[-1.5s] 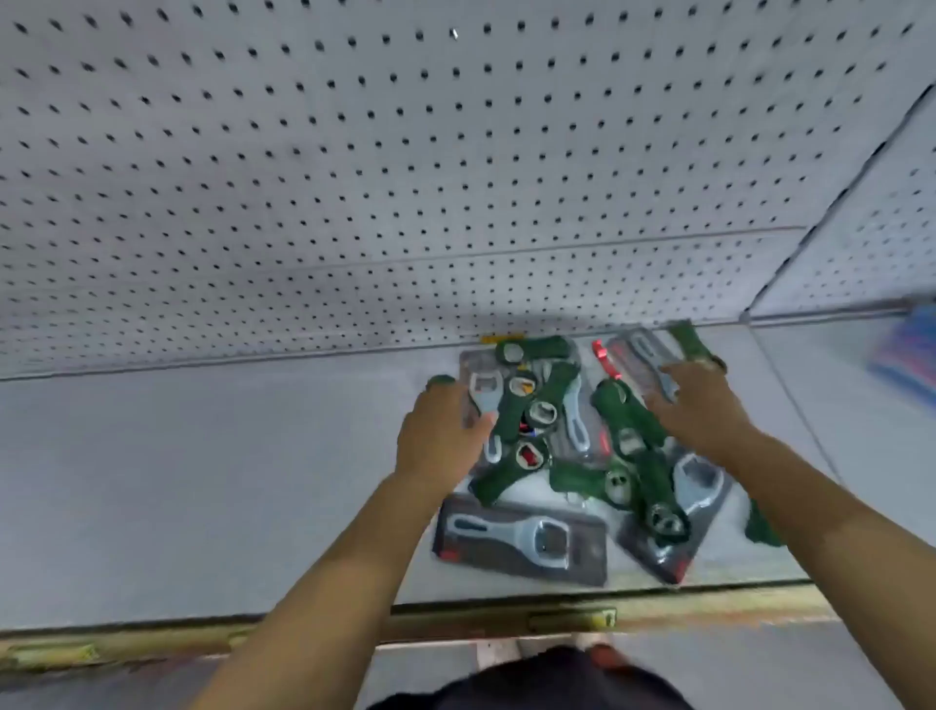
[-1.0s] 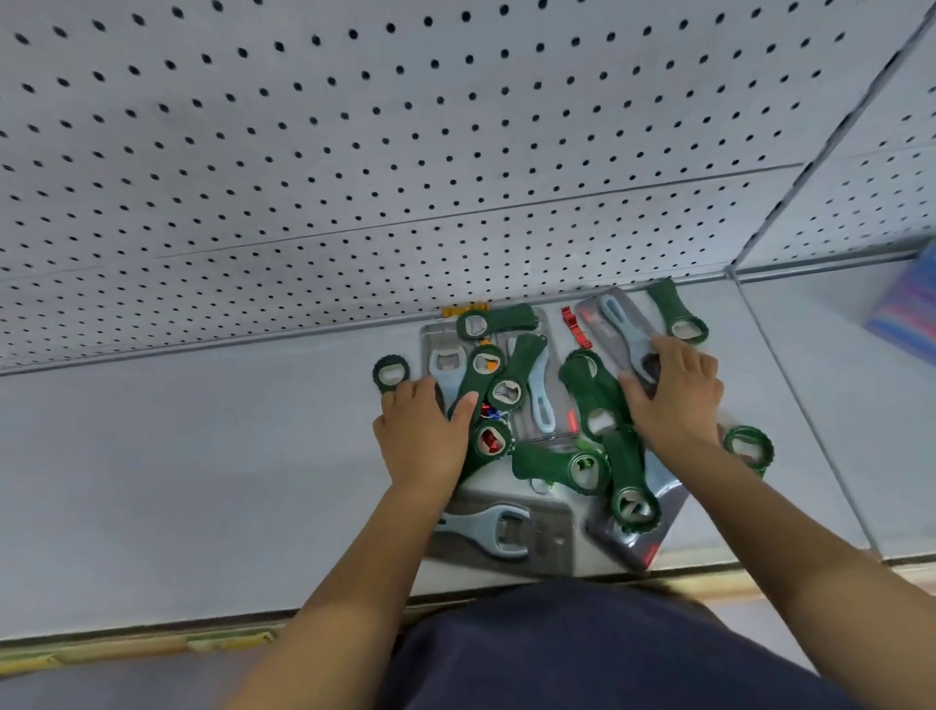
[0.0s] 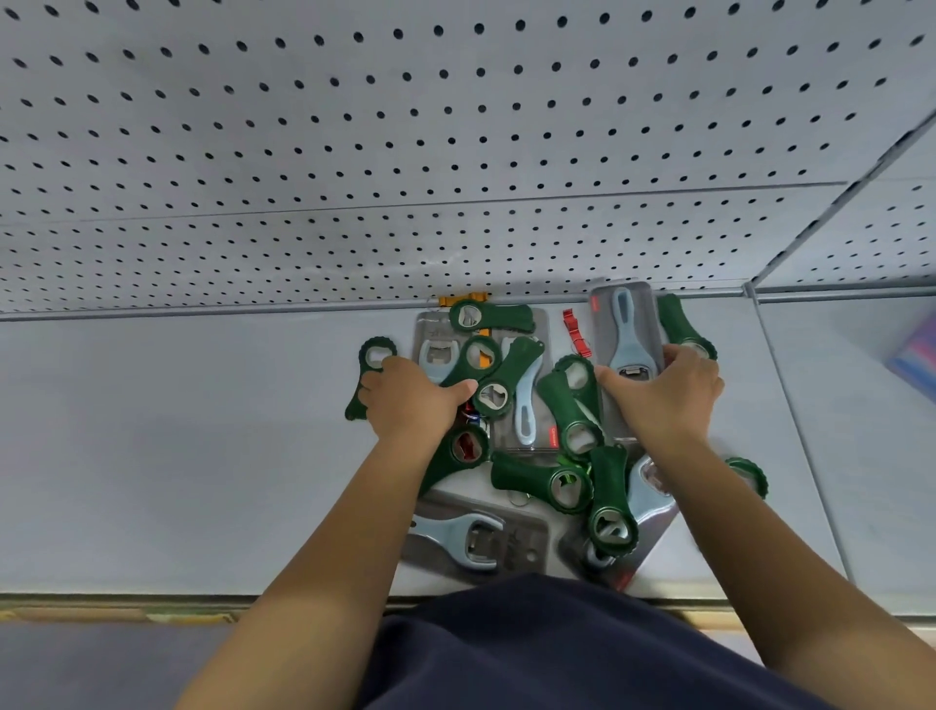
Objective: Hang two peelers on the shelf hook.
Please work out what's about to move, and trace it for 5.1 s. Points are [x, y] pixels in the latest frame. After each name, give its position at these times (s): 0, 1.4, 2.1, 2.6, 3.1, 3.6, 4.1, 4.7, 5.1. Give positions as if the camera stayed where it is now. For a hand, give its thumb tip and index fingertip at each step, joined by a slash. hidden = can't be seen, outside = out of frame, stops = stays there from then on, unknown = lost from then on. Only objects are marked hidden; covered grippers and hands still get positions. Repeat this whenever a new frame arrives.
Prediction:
packaged light blue peeler: [437, 363] [377, 365] [147, 534] outside outside outside outside outside outside
packaged light blue peeler: [627, 344] [526, 372] [277, 521] outside outside outside outside outside outside
left hand: [476, 375]/[408, 381] [342, 358]/[346, 368] [28, 569]/[50, 549] outside outside outside outside outside outside
right hand: [595, 365]/[650, 356] [510, 404]/[553, 349] [254, 519]/[274, 476] outside outside unknown

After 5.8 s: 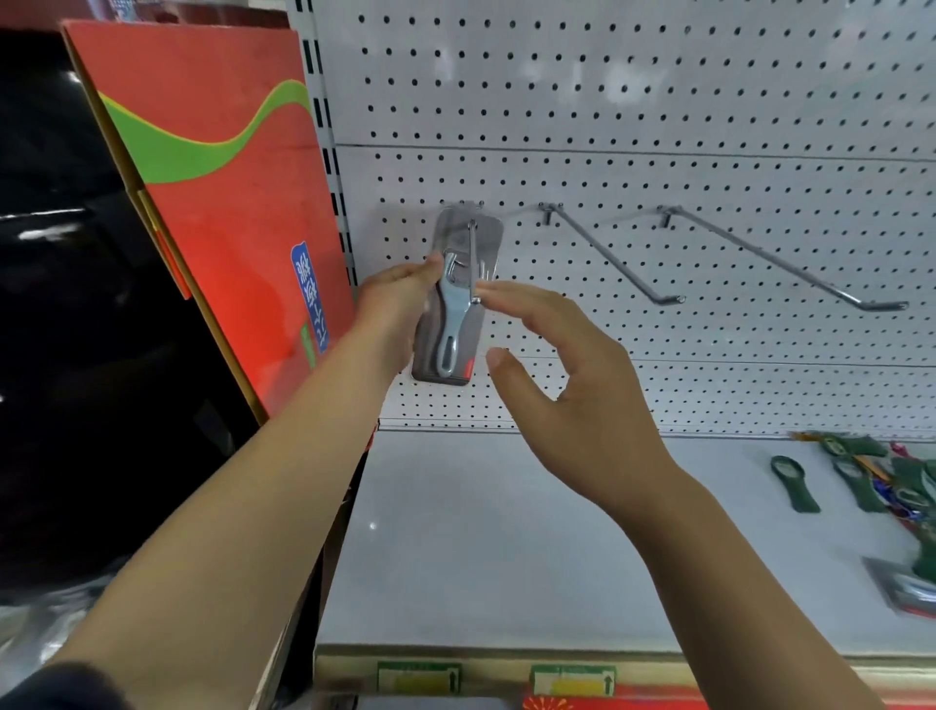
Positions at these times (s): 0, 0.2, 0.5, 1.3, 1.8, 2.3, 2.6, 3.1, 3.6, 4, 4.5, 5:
packaged light blue peeler: [453, 300] [460, 289] [461, 276] [471, 275] stops
packaged light blue peeler: [904, 587] [904, 587] [904, 587] [904, 587] [904, 587] [904, 587] [904, 587] [904, 587] [927, 590] outside outside outside
left hand: [445, 252]/[447, 273] [451, 244]/[451, 271] [450, 240]/[444, 263] [519, 472]/[500, 415] [826, 627]/[780, 557] outside outside outside/[925, 561] outside outside outside outside
right hand: [500, 358]/[484, 296] [521, 370]/[486, 299] [524, 376]/[485, 296] [598, 464]/[599, 416] [928, 656]/[918, 601] outside outside outside outside outside outside outside

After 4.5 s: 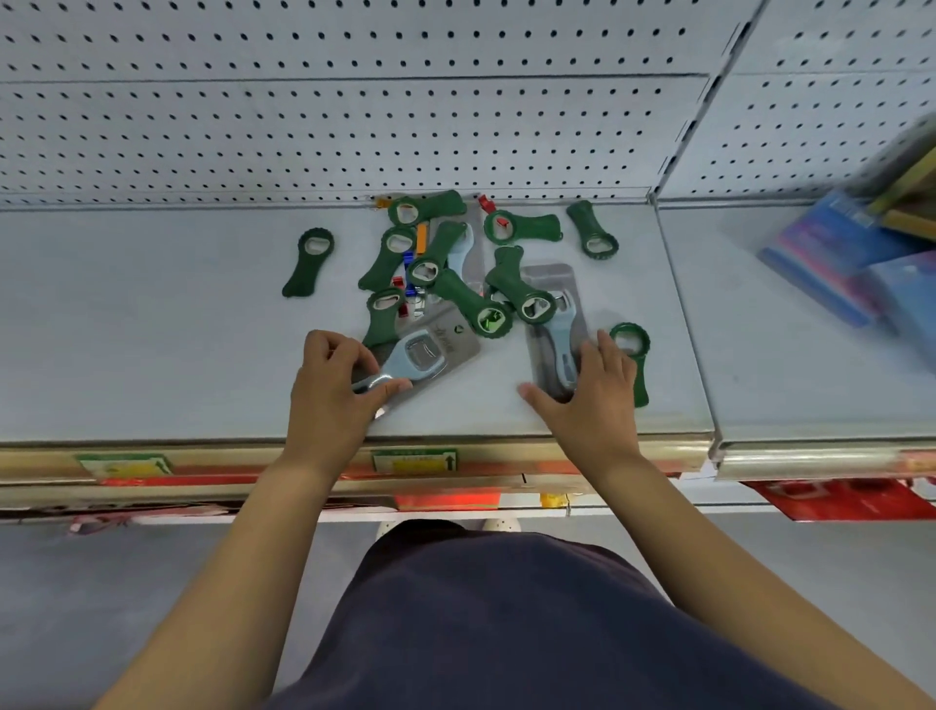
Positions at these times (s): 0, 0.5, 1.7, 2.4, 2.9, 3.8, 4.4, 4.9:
packaged light blue peeler: [414, 360] [406, 324] [235, 404] outside outside outside outside outside
packaged light blue peeler: [557, 328] [556, 337] [233, 468] outside outside outside hidden hidden
left hand: [408, 383]/[376, 374] [406, 325]/[366, 315] [214, 448]/[215, 400] outside outside outside outside outside
right hand: [524, 386]/[574, 351] [538, 377]/[566, 372] [194, 515]/[294, 464] outside outside outside unknown

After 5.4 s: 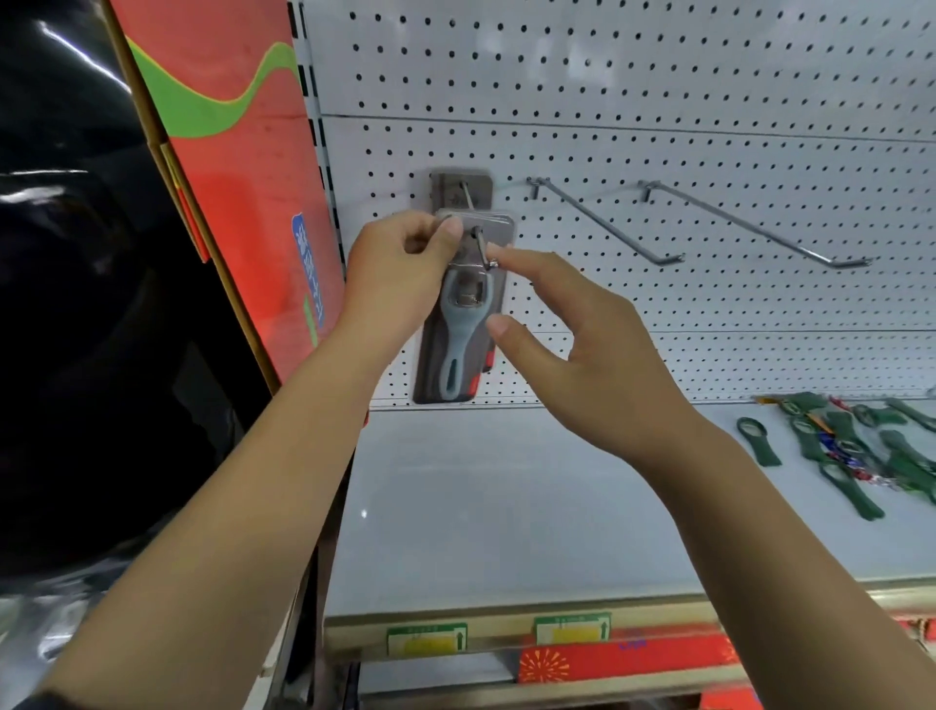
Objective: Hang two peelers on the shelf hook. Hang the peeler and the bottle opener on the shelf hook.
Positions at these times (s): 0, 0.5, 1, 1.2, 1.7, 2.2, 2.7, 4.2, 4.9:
packaged light blue peeler: [462, 309] [456, 268] [465, 249] [462, 260] stops
packaged light blue peeler: [502, 293] [488, 253] hidden hidden hidden hidden hidden hidden hidden
green bottle opener: [923, 480] [923, 480] [923, 480] [923, 480] [923, 480] [923, 480] [923, 480] [923, 480] outside
left hand: [454, 219]/[461, 245] [456, 185]/[456, 211] [435, 207]/[423, 216] [473, 333]/[449, 300] [619, 544]/[594, 486] outside/[895, 590] [927, 577]/[880, 533] [875, 497]/[821, 457] [869, 492]/[822, 452]
right hand: [497, 322]/[489, 258] [500, 321]/[489, 261] [525, 323]/[528, 248] [560, 362]/[571, 304] [671, 535]/[680, 481] outside outside [922, 432]/[915, 426] [871, 457]/[903, 451]

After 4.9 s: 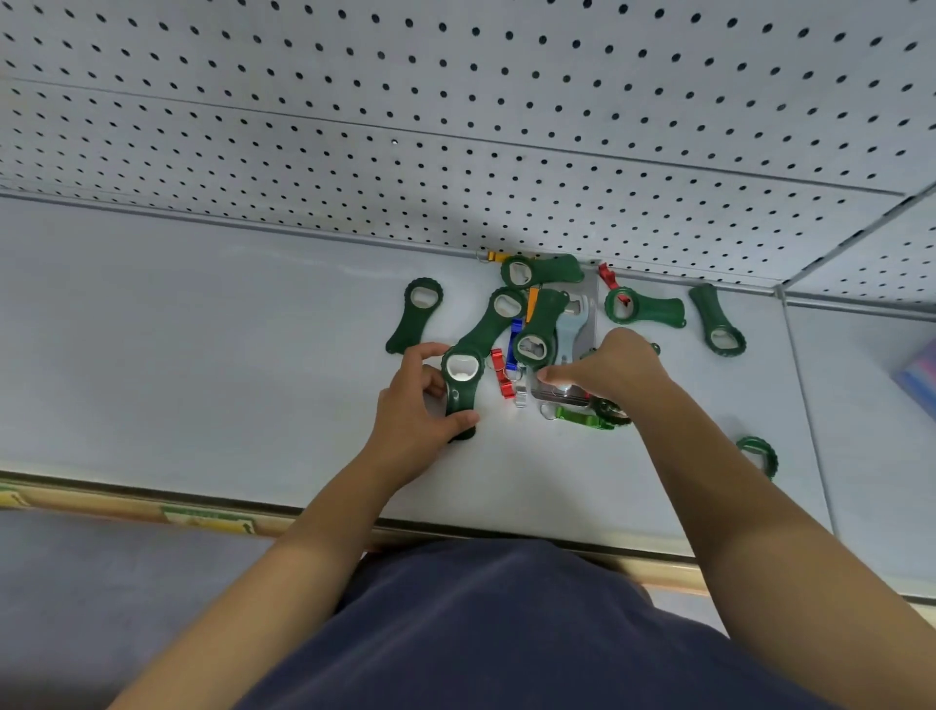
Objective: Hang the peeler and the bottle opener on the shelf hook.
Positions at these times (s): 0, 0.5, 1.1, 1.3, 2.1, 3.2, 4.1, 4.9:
packaged light blue peeler: [567, 337] [562, 377] [456, 482] [411, 513] [180, 606] outside outside outside
green bottle opener: [462, 389] [443, 366] [410, 413] [356, 439] [82, 555] outside outside outside
green bottle opener: [614, 408] [633, 491] [501, 565] [471, 602] [431, 450] [400, 455] stops
left hand: [480, 417]/[449, 352] [455, 388]/[449, 363] [439, 432]/[431, 420] [388, 460]/[382, 446] [105, 565]/[119, 524] outside outside outside
right hand: [538, 371]/[592, 371] [541, 418]/[572, 424] [405, 558]/[485, 552] [360, 602]/[452, 572] [436, 444]/[460, 427] outside outside outside

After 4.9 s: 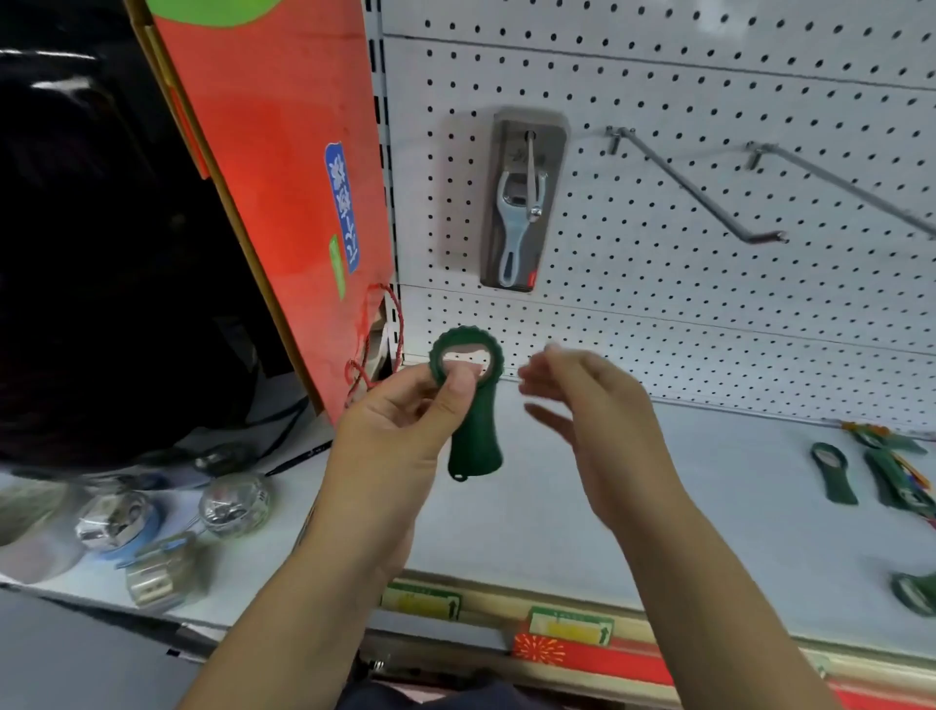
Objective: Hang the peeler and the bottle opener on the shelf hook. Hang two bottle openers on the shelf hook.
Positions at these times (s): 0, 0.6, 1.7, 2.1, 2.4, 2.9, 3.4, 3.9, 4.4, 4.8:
green bottle opener: [469, 400] [739, 374] [695, 203] [661, 175] [636, 171] [620, 174] [620, 174] hidden hidden hidden
left hand: [468, 375]/[488, 367] [679, 349]/[679, 324] [654, 145]/[650, 182] [635, 120]/[628, 154] [613, 116]/[605, 146] [625, 192]/[611, 157] [665, 440]/[659, 403] [775, 519]/[768, 489] [825, 521]/[797, 489] [849, 474]/[818, 446]
right hand: [548, 353]/[528, 372] [756, 442]/[740, 433] [773, 258]/[765, 214] [745, 269]/[754, 222] [740, 274]/[752, 228] [754, 326]/[798, 250] [767, 534]/[782, 495] [926, 612]/[924, 588] [920, 594]/[914, 558] [915, 581]/[908, 558]

